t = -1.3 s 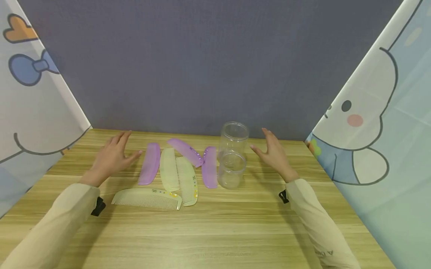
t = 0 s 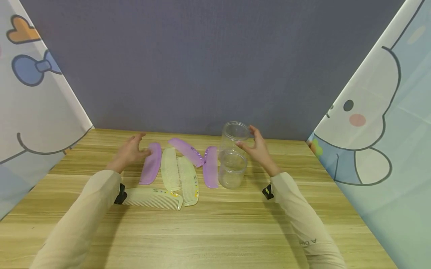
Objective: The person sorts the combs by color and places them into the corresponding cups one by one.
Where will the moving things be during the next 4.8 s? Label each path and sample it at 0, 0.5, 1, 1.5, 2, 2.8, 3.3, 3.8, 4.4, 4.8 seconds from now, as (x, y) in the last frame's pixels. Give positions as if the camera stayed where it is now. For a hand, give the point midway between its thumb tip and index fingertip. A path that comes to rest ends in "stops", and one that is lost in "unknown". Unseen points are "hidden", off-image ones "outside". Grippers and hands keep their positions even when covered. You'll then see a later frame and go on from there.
purple comb: (152, 164) (152, 164) (152, 164) (152, 165) (152, 164) (150, 163) (149, 162) (149, 157) (153, 149) (161, 143)
left hand: (143, 143) (147, 148) (150, 151) (151, 153) (151, 154) (148, 152) (145, 149) (143, 144) (148, 136) (155, 130)

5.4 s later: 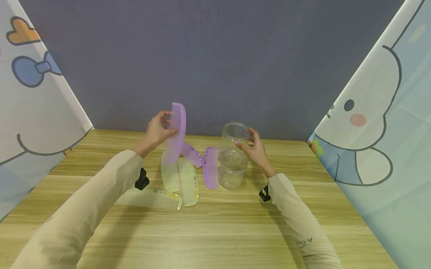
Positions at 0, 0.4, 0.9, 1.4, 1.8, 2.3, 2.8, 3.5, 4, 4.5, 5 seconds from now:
purple comb: (176, 134) (186, 127) (198, 119) (209, 109) (213, 102) (221, 98) (228, 102) (231, 117) (232, 122) (232, 124) (232, 129)
left hand: (170, 121) (181, 115) (192, 108) (202, 99) (207, 93) (214, 90) (222, 95) (226, 107) (228, 112) stops

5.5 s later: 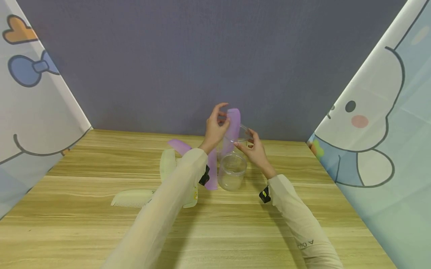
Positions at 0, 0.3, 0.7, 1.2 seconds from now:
left hand: (228, 111) (228, 113) (230, 116) (218, 121)

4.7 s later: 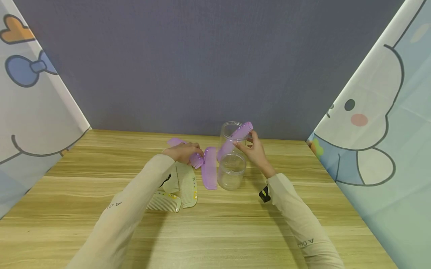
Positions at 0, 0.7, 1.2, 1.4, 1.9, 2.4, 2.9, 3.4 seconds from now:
purple comb: (187, 152) (187, 152) (187, 151) (187, 151) (186, 150) (187, 148) (189, 141) (193, 132)
left hand: (195, 164) (194, 163) (191, 159) (191, 158) (189, 157) (191, 150) (193, 141) (195, 126)

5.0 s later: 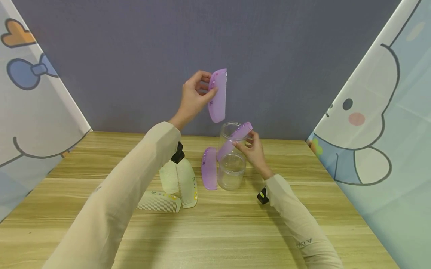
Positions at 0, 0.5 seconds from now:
purple comb: (218, 96) (227, 102)
left hand: (214, 82) (226, 88)

